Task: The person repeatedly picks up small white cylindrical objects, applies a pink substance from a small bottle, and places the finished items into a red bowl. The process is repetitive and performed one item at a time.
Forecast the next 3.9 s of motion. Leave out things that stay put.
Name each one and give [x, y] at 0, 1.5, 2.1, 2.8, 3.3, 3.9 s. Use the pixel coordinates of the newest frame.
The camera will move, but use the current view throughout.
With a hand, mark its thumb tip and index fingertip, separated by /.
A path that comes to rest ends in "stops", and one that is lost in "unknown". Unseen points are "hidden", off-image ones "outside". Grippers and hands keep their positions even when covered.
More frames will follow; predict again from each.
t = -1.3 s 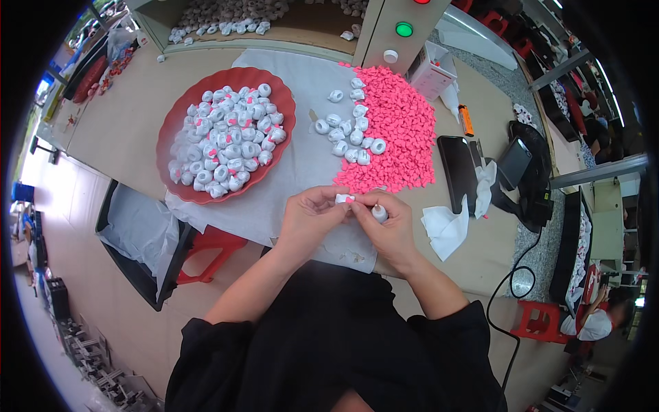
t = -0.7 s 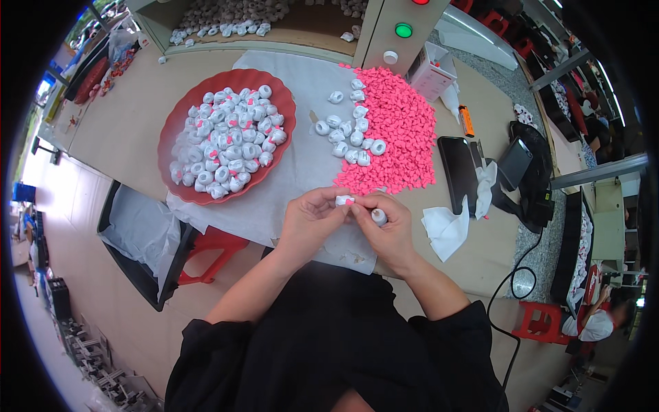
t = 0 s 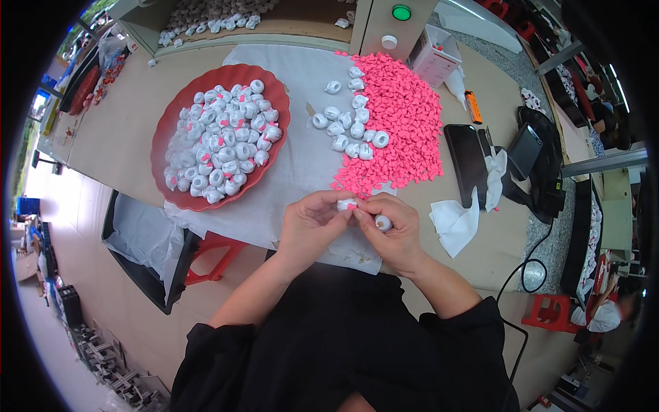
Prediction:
small glue bottle: [383, 222] [449, 221] [393, 219] [393, 213] [398, 222] [390, 215]
white wiping tissue: [454, 224] [449, 212] [357, 243] [361, 242] [363, 247] [360, 252]
small white cylindrical piece: [346, 205] [347, 202] [353, 207] [356, 214] [348, 205] [355, 213]
right hand: [359, 216]/[361, 209] [442, 219]/[446, 210] [364, 222]/[365, 220] [367, 216]/[366, 218] [382, 209]/[375, 212] [366, 215]/[364, 217]

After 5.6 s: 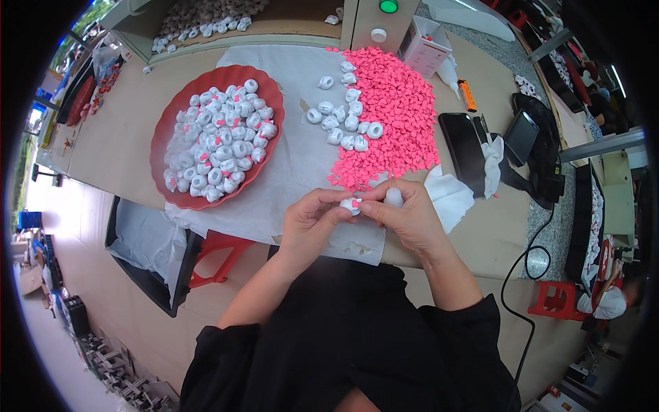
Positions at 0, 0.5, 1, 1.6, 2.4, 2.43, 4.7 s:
small glue bottle: [393, 198] [396, 199] [403, 192] [400, 188] [421, 173] [420, 173] [390, 211]
small white cylindrical piece: [375, 130] [375, 130] [375, 130] [375, 130] [338, 180] [336, 182] [336, 190]
left hand: [348, 209]/[349, 195] [349, 214]/[351, 200] [350, 211]/[351, 188] [262, 152]/[251, 127] [337, 191]/[333, 165] [337, 193]/[333, 169] [341, 202]/[336, 180]
right hand: [363, 206]/[365, 201] [371, 207]/[364, 202] [376, 199]/[373, 192] [406, 173]/[393, 168] [416, 177]/[422, 158] [415, 178]/[420, 161] [371, 218]/[391, 199]

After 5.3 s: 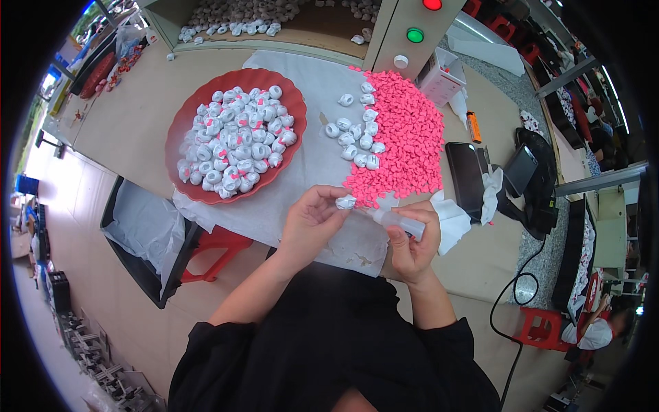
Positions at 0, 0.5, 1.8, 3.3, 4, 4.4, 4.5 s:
small glue bottle: [402, 222] [400, 222] [392, 210] [390, 217] [381, 231] [389, 225] [390, 225]
small white cylindrical piece: [345, 203] [346, 204] [340, 204] [351, 218] stops
left hand: [347, 212]/[346, 193] [347, 213]/[347, 193] [342, 213]/[339, 196] [349, 225]/[357, 209] [346, 223]/[354, 208] stops
right hand: [386, 227]/[402, 212] [390, 226]/[405, 211] [384, 211]/[384, 202] [359, 220]/[361, 213] [360, 224]/[359, 217] stops

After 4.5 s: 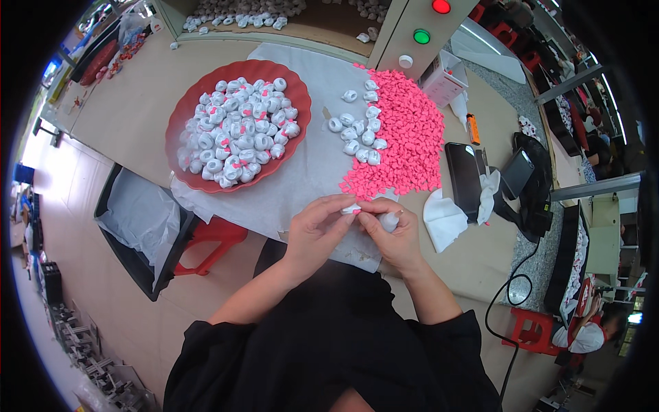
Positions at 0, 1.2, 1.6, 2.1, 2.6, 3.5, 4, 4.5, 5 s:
small glue bottle: [389, 220] [387, 212] [389, 208] [394, 203] [413, 196] [395, 213] stops
small white cylindrical piece: [362, 154] [362, 154] [362, 154] [364, 154] [339, 178] [341, 192] stops
tiny pink plastic piece: [356, 212] [354, 202] [353, 199] hidden hidden hidden hidden hidden hidden
left hand: [347, 218]/[353, 199] [346, 204]/[354, 195] [338, 197]/[346, 192] [350, 160]/[364, 143] [342, 187]/[342, 166] [345, 203]/[345, 183] stops
right hand: [363, 217]/[359, 208] [360, 212]/[358, 204] [365, 208]/[360, 202] [398, 196]/[391, 181] [407, 200]/[416, 183] [382, 219]/[395, 204] stops

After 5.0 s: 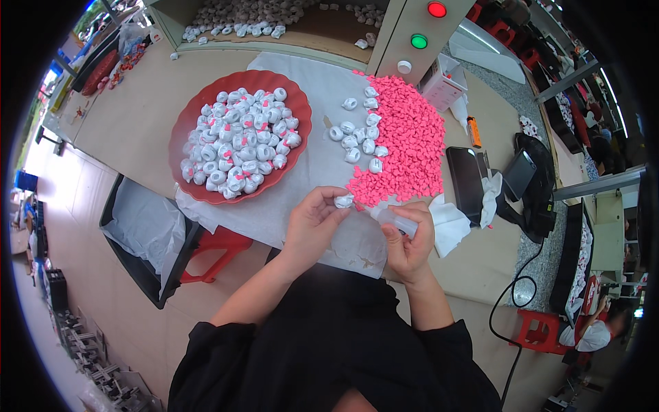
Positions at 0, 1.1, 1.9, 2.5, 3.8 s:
small glue bottle: [397, 221] [403, 218] [408, 211] [396, 211] [404, 215]
right hand: [382, 225]/[398, 210] [395, 221]/[406, 207] [400, 218]/[402, 200] [388, 209]/[386, 202] [373, 217]/[374, 205]

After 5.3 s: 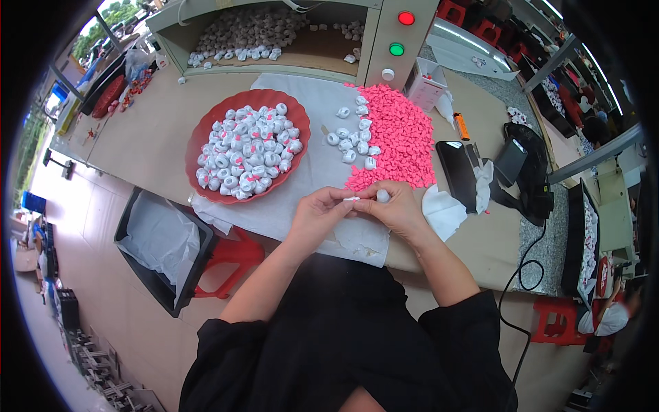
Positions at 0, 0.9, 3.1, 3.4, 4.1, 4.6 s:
small glue bottle: [383, 196] [374, 204] [384, 202] [383, 204] [383, 206] [378, 214]

